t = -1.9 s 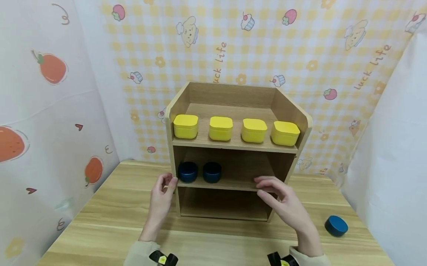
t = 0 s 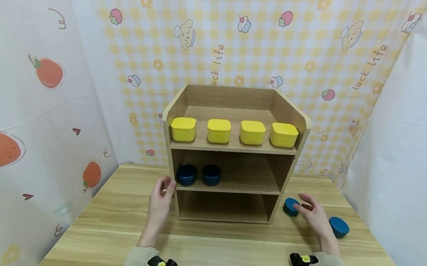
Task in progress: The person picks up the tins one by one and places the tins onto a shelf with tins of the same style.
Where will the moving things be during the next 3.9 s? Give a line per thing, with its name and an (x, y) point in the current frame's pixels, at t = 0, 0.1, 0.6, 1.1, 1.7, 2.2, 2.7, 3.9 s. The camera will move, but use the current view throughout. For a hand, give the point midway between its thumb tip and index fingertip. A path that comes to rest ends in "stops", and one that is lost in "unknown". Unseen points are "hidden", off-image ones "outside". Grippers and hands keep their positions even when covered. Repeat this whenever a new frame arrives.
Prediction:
round blue tin: (291, 207) (291, 207) (291, 207) (292, 207) (300, 206) (303, 206) (291, 206) (246, 176)
right hand: (296, 201) (294, 201) (286, 202) (287, 205) (292, 205) (295, 204) (283, 204) (238, 175)

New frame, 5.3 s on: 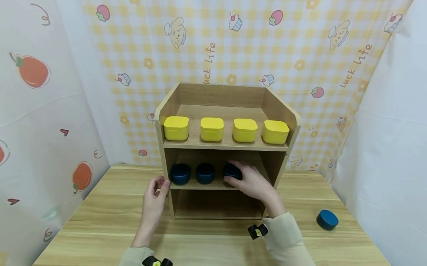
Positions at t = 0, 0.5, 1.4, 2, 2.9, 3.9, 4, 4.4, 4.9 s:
round blue tin: (327, 219) (327, 219) (327, 219) (327, 219) (326, 219) (322, 215) (321, 212) (313, 200) (305, 191)
right hand: (224, 170) (228, 171) (280, 188) (306, 195) (328, 214) (323, 212) (322, 210) (315, 200) (307, 190)

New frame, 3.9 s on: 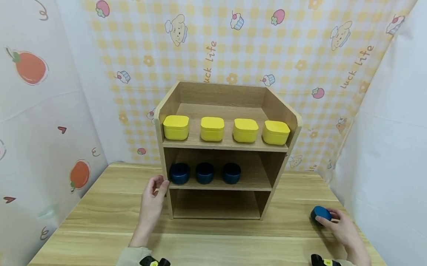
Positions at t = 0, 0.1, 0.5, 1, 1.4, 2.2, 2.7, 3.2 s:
round blue tin: (321, 216) (320, 214) (312, 202) (306, 192) (295, 191) (264, 188) (257, 180) (255, 176)
right hand: (321, 213) (321, 211) (314, 201) (306, 191) (295, 189) (262, 189) (256, 181) (256, 177)

